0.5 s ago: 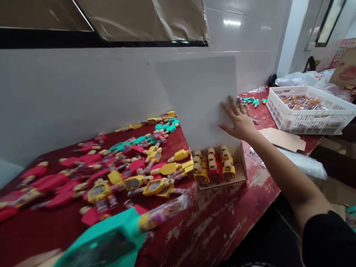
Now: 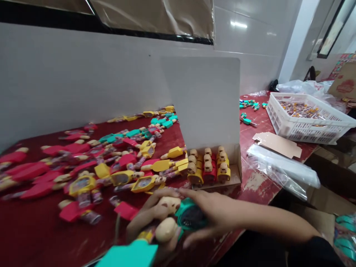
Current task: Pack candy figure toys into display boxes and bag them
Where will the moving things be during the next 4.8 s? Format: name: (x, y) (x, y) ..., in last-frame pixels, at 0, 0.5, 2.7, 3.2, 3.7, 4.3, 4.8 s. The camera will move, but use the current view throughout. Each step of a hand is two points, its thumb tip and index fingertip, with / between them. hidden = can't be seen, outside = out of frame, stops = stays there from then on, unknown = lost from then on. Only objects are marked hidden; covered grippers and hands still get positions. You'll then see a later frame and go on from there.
green candy figure toy: (190, 214) (261, 161) hidden hidden hidden (235, 154) (235, 153)
green candy figure toy: (131, 254) (168, 207) (254, 144) (249, 142) (251, 150) (248, 160) (240, 158)
green candy figure toy: hidden (170, 229) (165, 214) hidden hidden hidden hidden
left hand: (174, 223)/(167, 221) (175, 203)/(171, 207) (232, 150)/(233, 146) (235, 153)/(235, 151) (231, 149)/(233, 150) (234, 149)/(233, 150) (234, 148)/(233, 150)
right hand: (182, 263)/(174, 197) (263, 148)/(264, 151) (227, 146)/(224, 140) (226, 145)/(227, 143) (228, 153)/(232, 150) (257, 152)/(261, 150) (234, 157)/(239, 151)

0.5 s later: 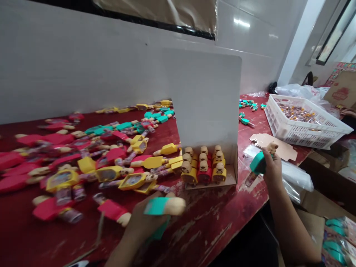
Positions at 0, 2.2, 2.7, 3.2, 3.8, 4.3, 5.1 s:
green candy figure toy: (259, 162) hidden hidden hidden (232, 154) (233, 153) (224, 151)
green candy figure toy: (159, 206) (252, 145) (247, 143) (249, 151) (246, 161) (237, 158) (229, 161)
green candy figure toy: (159, 231) (155, 215) hidden hidden hidden hidden (162, 210)
left hand: (166, 202)/(162, 207) (230, 150)/(231, 145) (233, 153)/(232, 151) (229, 149)/(230, 150) (231, 149)/(231, 149) (231, 148)/(230, 149) (170, 212)/(167, 196)
right hand: (262, 149)/(262, 153) (224, 146)/(222, 139) (223, 144)/(225, 142) (225, 153)/(229, 150) (255, 153)/(260, 152) (231, 157)/(237, 151) (224, 185)/(227, 175)

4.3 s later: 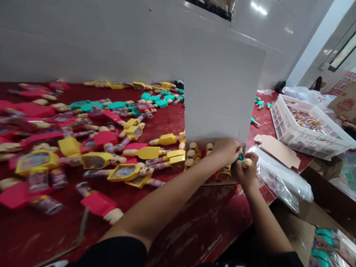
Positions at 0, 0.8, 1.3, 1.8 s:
green candy figure toy: (246, 163) (237, 164) stops
green candy figure toy: hidden (159, 211) (260, 181) (237, 174)
left hand: (241, 151)/(238, 152) (167, 214)/(164, 194) (196, 183)/(187, 168) (192, 162)/(186, 152)
right hand: (239, 160)/(245, 155) (231, 192)/(235, 182) (268, 175)/(274, 172) (238, 171)/(240, 174)

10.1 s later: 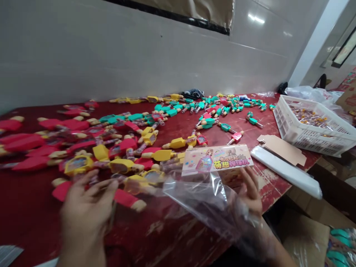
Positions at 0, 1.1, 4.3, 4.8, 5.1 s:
clear plastic bag: hidden (226, 228) (163, 254) outside (82, 34)
left hand: (121, 171)/(98, 173) (212, 233)/(207, 240) (141, 207)/(140, 203) (132, 264)/(143, 248) unknown

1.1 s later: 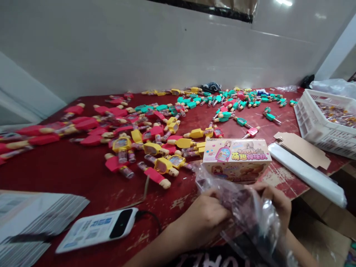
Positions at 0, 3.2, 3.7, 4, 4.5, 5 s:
clear plastic bag: (245, 215) (191, 224) (177, 234) (146, 21) (235, 128) (233, 135)
left hand: (231, 217)/(225, 222) (175, 182)/(174, 178) (168, 226)/(175, 216) outside (204, 139)/(200, 141) (219, 136)/(217, 139)
right hand: (253, 193)/(266, 212) (240, 228)/(232, 176) (212, 255)/(228, 245) outside/(282, 77) (267, 142)/(267, 146) (250, 131)/(252, 138)

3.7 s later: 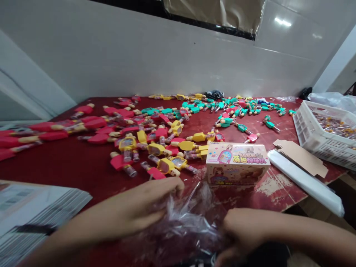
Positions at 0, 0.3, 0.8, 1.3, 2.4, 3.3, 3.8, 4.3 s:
clear plastic bag: (181, 226) (178, 49) (237, 133) (235, 140) (240, 148) (242, 149) (244, 146) (239, 150)
left hand: (174, 216)/(181, 208) (79, 11)/(79, 18) (207, 141)/(203, 143) (222, 140)/(219, 142) (197, 164)/(202, 164) (200, 157)/(203, 155) (200, 153)/(205, 157) (207, 147)/(205, 151)
right hand: (212, 248)/(226, 242) (302, 38)/(279, 91) (266, 147)/(266, 151) (250, 136)/(252, 143) (274, 186)/(269, 182) (267, 186)/(263, 183) (267, 183)/(263, 181) (269, 184)/(265, 180)

